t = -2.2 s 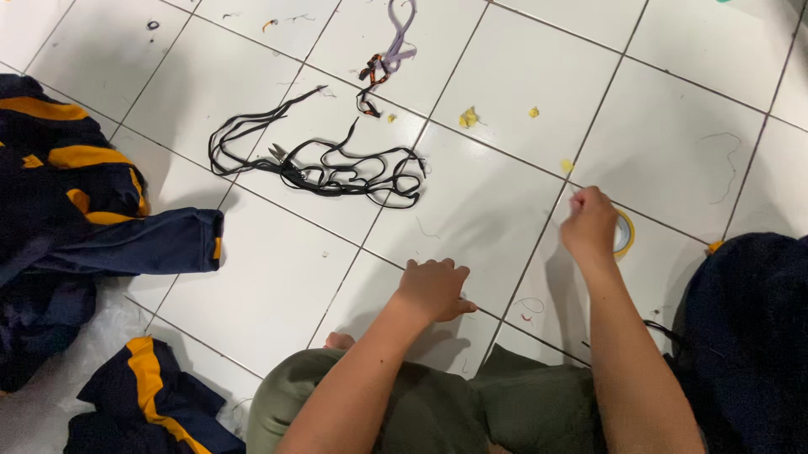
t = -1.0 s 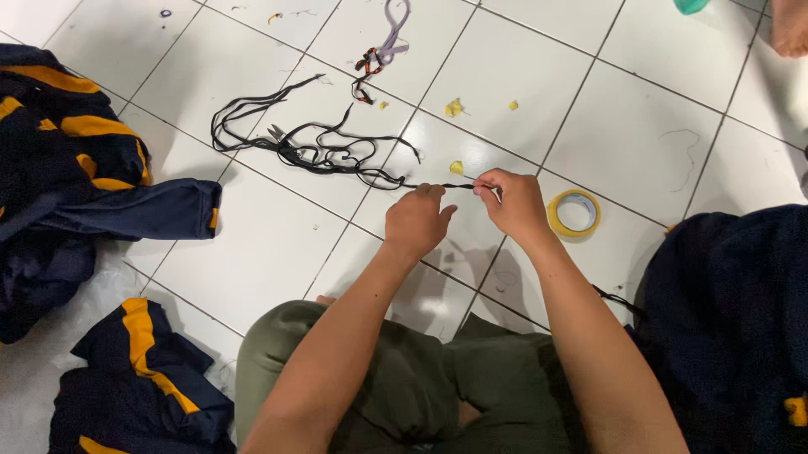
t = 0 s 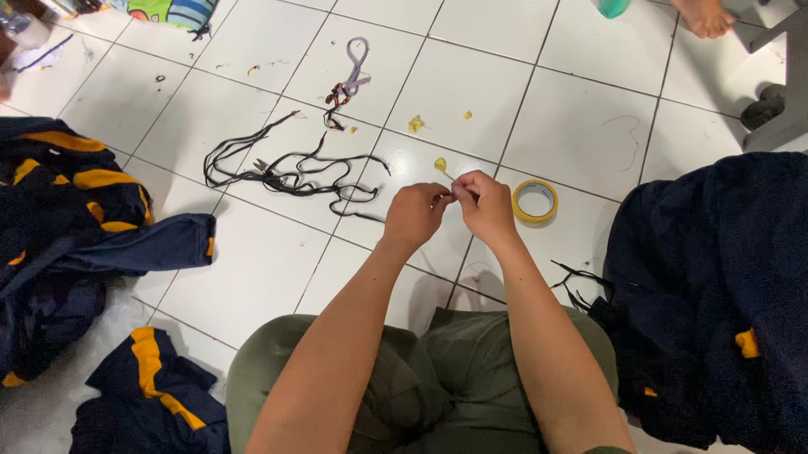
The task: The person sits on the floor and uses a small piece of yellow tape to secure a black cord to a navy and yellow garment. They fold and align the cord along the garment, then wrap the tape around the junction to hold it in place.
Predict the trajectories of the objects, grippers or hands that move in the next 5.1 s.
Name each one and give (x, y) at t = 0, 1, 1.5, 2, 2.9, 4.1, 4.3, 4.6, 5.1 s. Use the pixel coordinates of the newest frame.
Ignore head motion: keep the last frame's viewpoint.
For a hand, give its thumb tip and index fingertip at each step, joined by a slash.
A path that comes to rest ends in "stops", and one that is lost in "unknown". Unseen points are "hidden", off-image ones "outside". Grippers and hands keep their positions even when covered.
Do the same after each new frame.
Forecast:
small yellow tape piece on a needle: (441, 164) (436, 158) (419, 168) (429, 177) (439, 163) (418, 175) stops
left hand: (447, 198)/(448, 193) (430, 174)/(430, 173) (407, 170)/(415, 165) (426, 166)/(424, 171) (410, 180)/(424, 181) (437, 178)/(426, 176) (436, 178)/(426, 177) (437, 183)/(429, 178) (431, 177)/(428, 174)
right hand: (457, 189)/(456, 187) (446, 188)/(443, 180) (435, 190)/(434, 184) (437, 188)/(436, 185) (450, 186)/(447, 177) (436, 200)/(433, 190) (425, 192)/(433, 181) (430, 186)/(434, 186) (432, 192)/(434, 191)

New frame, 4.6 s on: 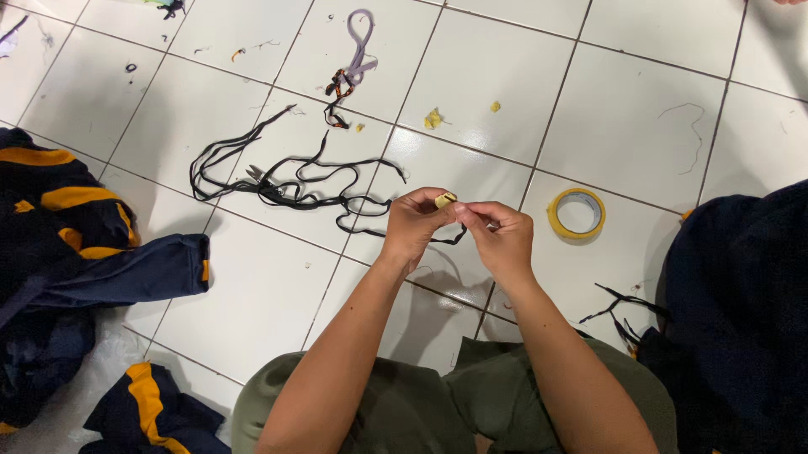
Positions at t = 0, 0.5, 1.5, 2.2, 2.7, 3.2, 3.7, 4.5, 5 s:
small yellow tape piece on a needle: (444, 199) (443, 200) (454, 202) (461, 200) (463, 199) (458, 198) (455, 200) (464, 199) (463, 201)
left hand: (466, 205)/(454, 196) (458, 197)/(454, 192) (453, 196)/(452, 193) (467, 203)/(466, 199) (468, 203)/(468, 197) (462, 200)/(464, 199) (456, 199)/(457, 198) (467, 201)/(467, 198) (469, 203)/(466, 202)

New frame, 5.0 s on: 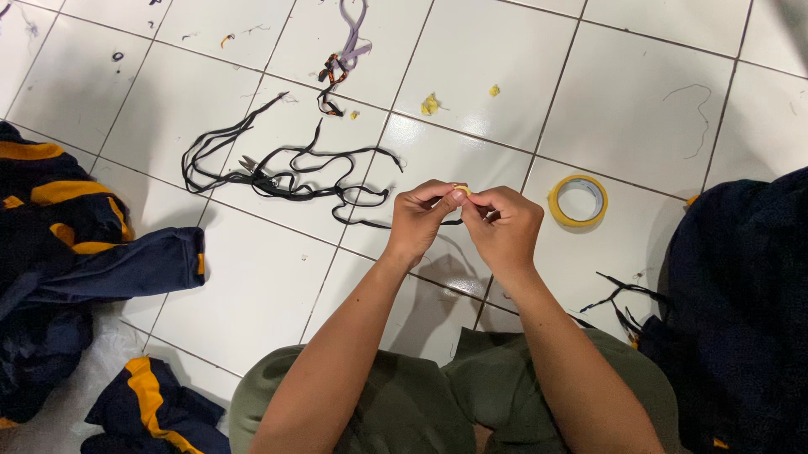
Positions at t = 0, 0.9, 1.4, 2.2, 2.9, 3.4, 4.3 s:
small yellow tape piece on a needle: (461, 189) (452, 185) (449, 183) stops
left hand: (467, 191)/(465, 189) (457, 182)/(457, 180) (446, 177)/(450, 172) stops

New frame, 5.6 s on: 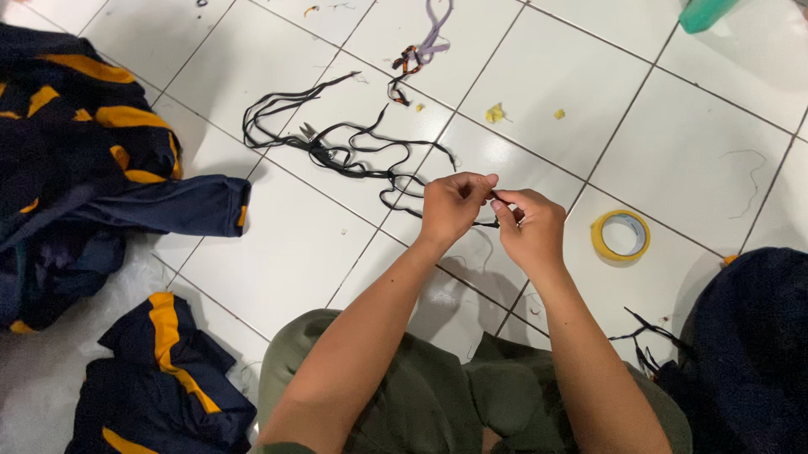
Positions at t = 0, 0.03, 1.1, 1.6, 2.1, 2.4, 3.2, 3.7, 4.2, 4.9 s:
black drawstring cord: (404, 209) (403, 209) (485, 242) (509, 211) (520, 182) (542, 226) (597, 280) (570, 264) (573, 259) (583, 257)
small yellow tape piece on a needle: hidden hidden (499, 194) (577, 170) (670, 182) (532, 201) (559, 220) (573, 230) (609, 206) hidden
left hand: (492, 179)/(492, 187) (491, 177)/(492, 186) (497, 194)/(484, 212) (492, 177)/(475, 192) (416, 157)/(400, 176) (538, 226)/(535, 220) (521, 242)/(519, 232) (514, 249)/(512, 238) (511, 243)/(508, 231) (389, 224)/(381, 205)
right hand: (497, 201)/(496, 196) (497, 201)/(495, 195) (506, 210)/(500, 213) (577, 191)/(581, 171) (647, 200)/(640, 205) (519, 232)/(528, 210) (607, 256)/(596, 253) (595, 249)/(586, 235) (629, 240)/(636, 230) (513, 205)/(516, 201)

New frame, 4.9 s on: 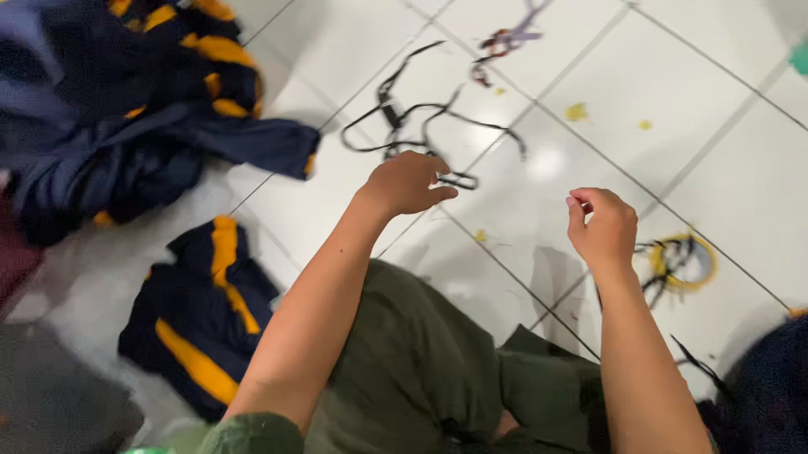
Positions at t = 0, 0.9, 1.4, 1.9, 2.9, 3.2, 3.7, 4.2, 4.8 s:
navy garment with yellow stripes: (202, 322) (161, 339) (202, 224) (527, 214) (514, 240) (526, 238) (524, 238) (529, 241) (542, 247)
left hand: (449, 193)/(444, 174) (217, 309)/(206, 306) (240, 226)/(236, 197) (477, 206)/(458, 203) (515, 219)/(531, 184) (557, 228)/(542, 218) (518, 162)/(479, 195) (546, 225)/(542, 224) (556, 223)/(556, 230)
right hand: (572, 199)/(576, 196) (246, 279)/(242, 271) (257, 203)/(303, 127) (536, 222)/(589, 157) (589, 226)/(605, 190) (595, 238)/(592, 205) (630, 232)/(626, 243) (569, 226)/(558, 227) (581, 225)/(571, 234)

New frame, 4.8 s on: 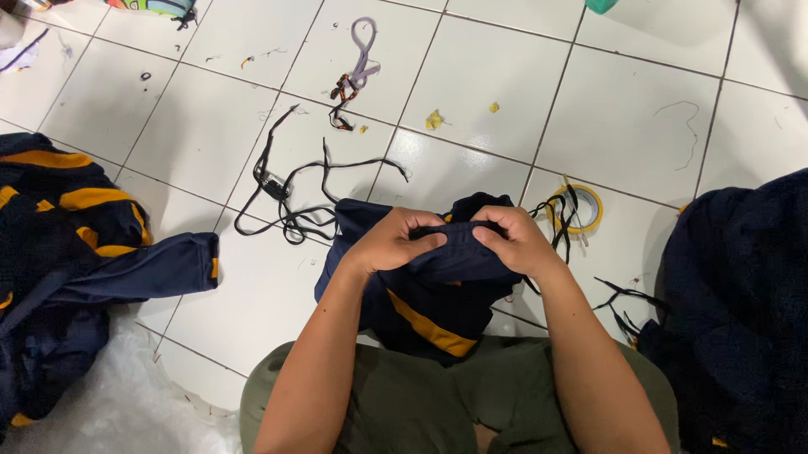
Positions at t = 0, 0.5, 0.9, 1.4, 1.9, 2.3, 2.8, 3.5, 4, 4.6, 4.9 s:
black drawstring cord: (558, 221) (558, 221) (540, 241) (540, 228) (556, 220) (550, 204) (556, 218) stops
small yellow tape piece on a needle: (564, 180) (564, 181) (564, 181) (546, 147) (451, 203) (450, 207) (448, 211) (455, 213) (457, 214) hidden hidden
left hand: (448, 236)/(451, 242) (444, 207)/(445, 212) (431, 200)/(435, 205) (431, 183)/(434, 185) (436, 196)/(435, 189) (440, 201)/(441, 194) (441, 205)/(444, 200) (445, 213)/(449, 199) (445, 216)/(448, 210) (451, 217)/(456, 214) (451, 222)/(455, 221)
right hand: (474, 227)/(471, 238) (530, 190)/(532, 184) (568, 202)/(570, 199) (557, 166)/(554, 156) (474, 201)/(467, 202) (474, 199)/(468, 205) (472, 206)/(469, 217) (473, 209)/(479, 225) (470, 213)/(481, 228) (473, 221)/(476, 226) (473, 215)/(474, 216)

